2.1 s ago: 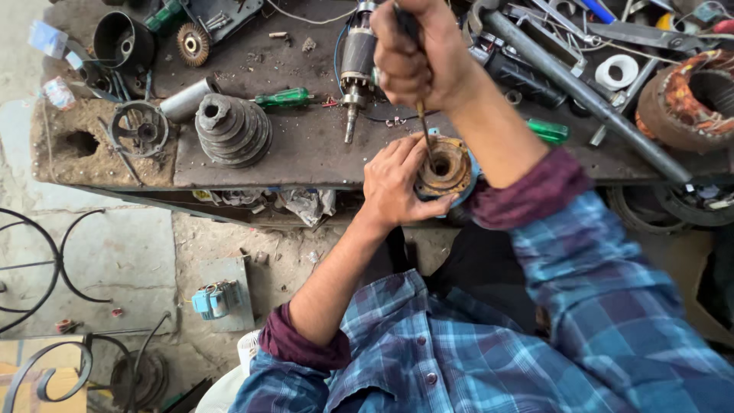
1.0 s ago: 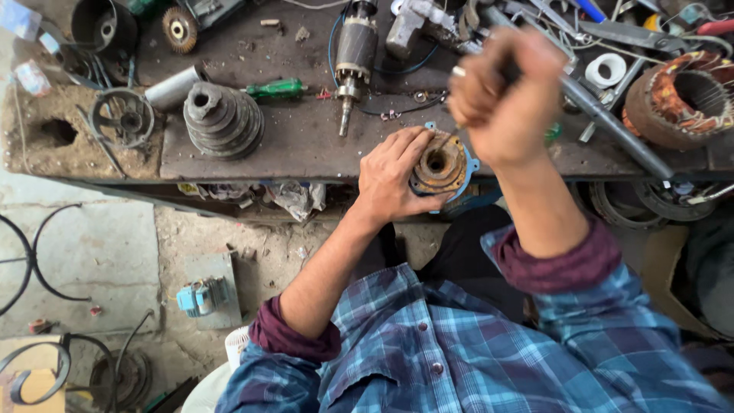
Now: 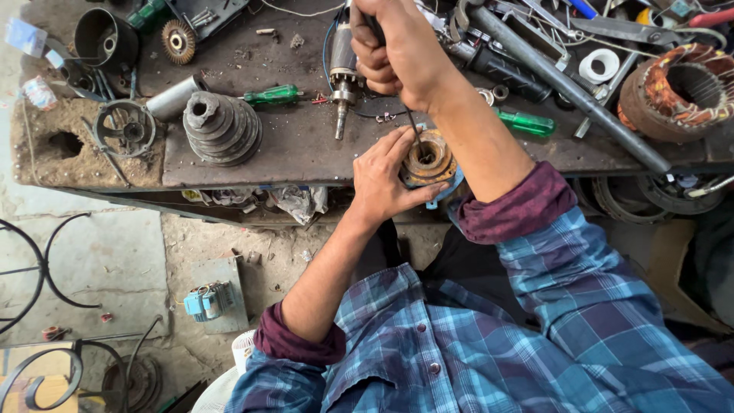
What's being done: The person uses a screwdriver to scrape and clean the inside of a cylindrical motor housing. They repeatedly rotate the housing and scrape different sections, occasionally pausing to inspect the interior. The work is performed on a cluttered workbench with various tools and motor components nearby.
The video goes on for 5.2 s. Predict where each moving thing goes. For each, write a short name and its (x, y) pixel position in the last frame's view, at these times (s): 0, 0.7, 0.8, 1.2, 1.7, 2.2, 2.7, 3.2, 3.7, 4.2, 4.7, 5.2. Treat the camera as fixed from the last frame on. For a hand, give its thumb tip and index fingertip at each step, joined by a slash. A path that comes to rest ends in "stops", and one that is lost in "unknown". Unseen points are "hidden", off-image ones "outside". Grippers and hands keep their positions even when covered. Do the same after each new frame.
black-handled screwdriver: (390, 69) (482, 119) (496, 124) (475, 103) (448, 90) (509, 128) (440, 205) (478, 103) (444, 86) (431, 84) (462, 95) (507, 167)
rusty blue motor housing: (428, 159) (434, 161) (434, 160) (439, 169) (441, 178) (440, 174) (441, 161) (439, 172) stops
left hand: (443, 185)/(413, 130) (451, 190)/(419, 128) (460, 189)/(413, 122) (464, 188)/(421, 137) (465, 196)/(426, 143) (465, 193)/(426, 142) (452, 194)/(430, 135) (460, 192)/(428, 135) (460, 188)/(428, 134) (459, 192)/(429, 136) (462, 197)/(430, 141) (463, 194)/(431, 135)
right hand: outside/(381, 41) (534, 67)/(496, 111) (551, 79)/(506, 118) (525, 41)/(485, 95) outside/(453, 54) (594, 81)/(526, 120) (449, 228)/(431, 210) (531, 37)/(492, 78) (457, 2)/(449, 56) (443, 2)/(444, 60) (495, 34)/(475, 75) (580, 171)/(527, 156)

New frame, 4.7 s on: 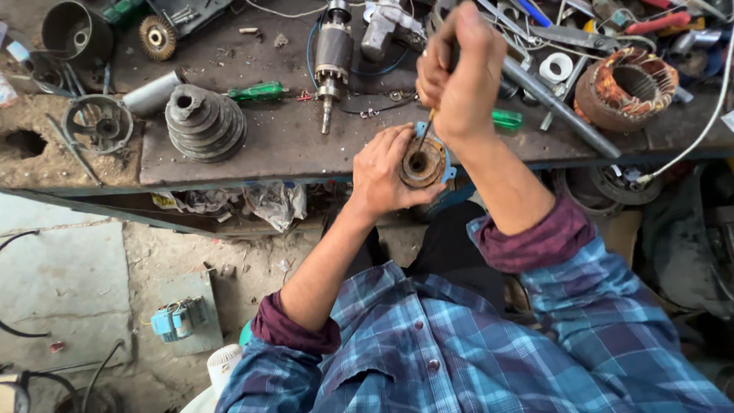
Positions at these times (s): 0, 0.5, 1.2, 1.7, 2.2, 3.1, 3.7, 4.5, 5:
black-handled screwdriver: (445, 83) (488, 143) (506, 160) (450, 97) (485, 134) (508, 168) (506, 129) (451, 93) (421, 84)
right hand: (475, 25)/(455, 66) (552, 137)/(504, 135) (587, 170)/(524, 166) (493, 46)/(460, 76) (560, 123)/(496, 126) (565, 160)/(534, 177) (570, 86)/(538, 125) (434, 51)/(451, 91) (392, 38)/(414, 62)

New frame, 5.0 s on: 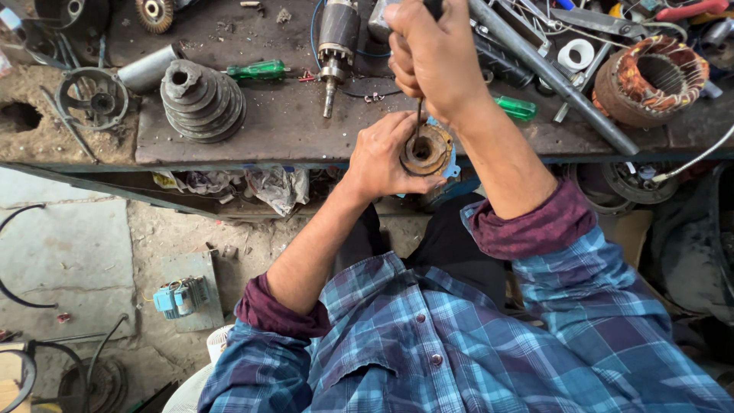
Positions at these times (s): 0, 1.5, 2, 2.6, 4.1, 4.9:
black-handled screwdriver: (427, 63) (469, 81) (427, 66) (435, 61) (463, 103) (446, 115)
right hand: (396, 10)/(419, 38) (479, 23)/(492, 74) (396, 10)/(428, 45) outside/(427, 34) (451, 68)/(454, 91) (427, 68)/(444, 118)

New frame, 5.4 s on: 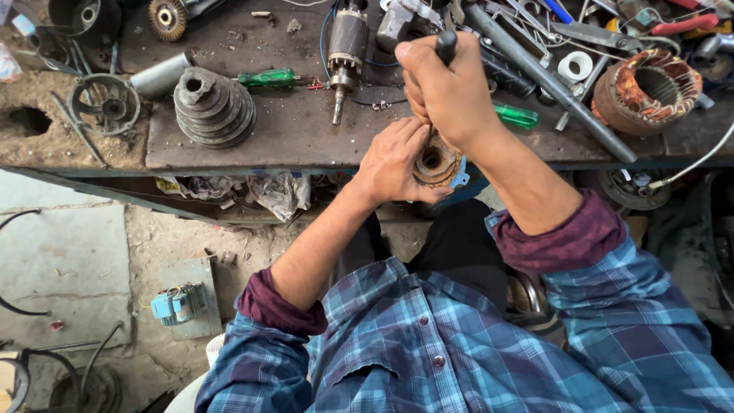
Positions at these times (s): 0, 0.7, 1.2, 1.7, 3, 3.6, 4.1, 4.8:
black-handled screwdriver: (437, 92) (416, 67) (445, 81) (482, 126) (525, 141) (478, 77) (531, 120) (509, 136)
right hand: (403, 46)/(430, 90) (374, 27)/(396, 58) (414, 33)/(434, 78) (491, 83)/(492, 128) (617, 100)/(561, 140) outside/(490, 57) (594, 62)/(555, 117) (553, 108)/(520, 138)

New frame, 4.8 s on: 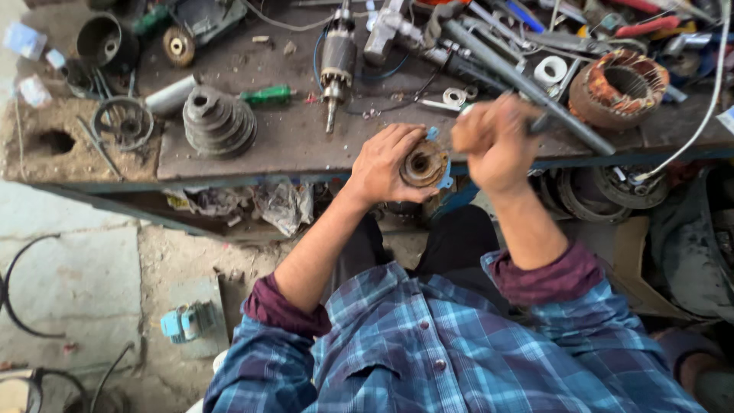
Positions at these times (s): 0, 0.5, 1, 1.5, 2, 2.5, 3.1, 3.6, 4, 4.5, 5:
black-handled screwdriver: (482, 134) (465, 120) (441, 81) (470, 111) (490, 170) (498, 132) (477, 185) (470, 198) (476, 185) (466, 199) (447, 211)
left hand: (434, 190)/(422, 132) (433, 189)/(422, 132) (434, 187)/(422, 130) (433, 184)/(420, 127) (434, 182)/(420, 126) (435, 184)/(422, 126) (435, 182)/(422, 126) (434, 180)/(423, 129) (432, 178)/(420, 130) stops
right hand: (515, 105)/(493, 136) (480, 71)/(471, 120) (430, 13)/(435, 65) (492, 49)/(482, 97) (535, 145)/(505, 173) (550, 74)/(523, 122) (511, 180)/(489, 198) (503, 225)/(480, 220) (490, 185)/(469, 188) (472, 219)/(474, 223) (450, 255)/(461, 243)

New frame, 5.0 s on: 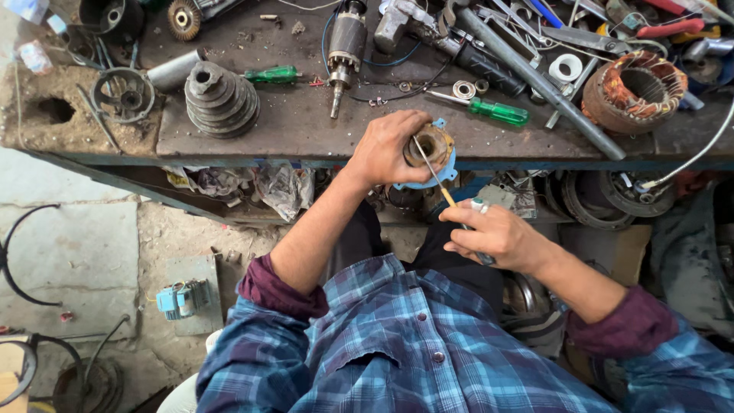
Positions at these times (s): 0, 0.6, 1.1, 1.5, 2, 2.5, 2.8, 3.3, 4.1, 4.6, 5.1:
black-handled screwdriver: (452, 204) (476, 193) (461, 207) (503, 170) (506, 138) (459, 81) (447, 75) (441, 90) (444, 84) (406, 86) (545, 128)
right hand: (452, 249)/(464, 238) (489, 205)/(478, 214) (455, 232)/(463, 233) (542, 169)/(525, 196) (537, 110)/(531, 153) (454, 27)/(466, 74) (438, 16)/(452, 57) (427, 42)/(446, 85) (439, 39)/(463, 68) (377, 65)/(411, 81) (662, 103)/(587, 142)

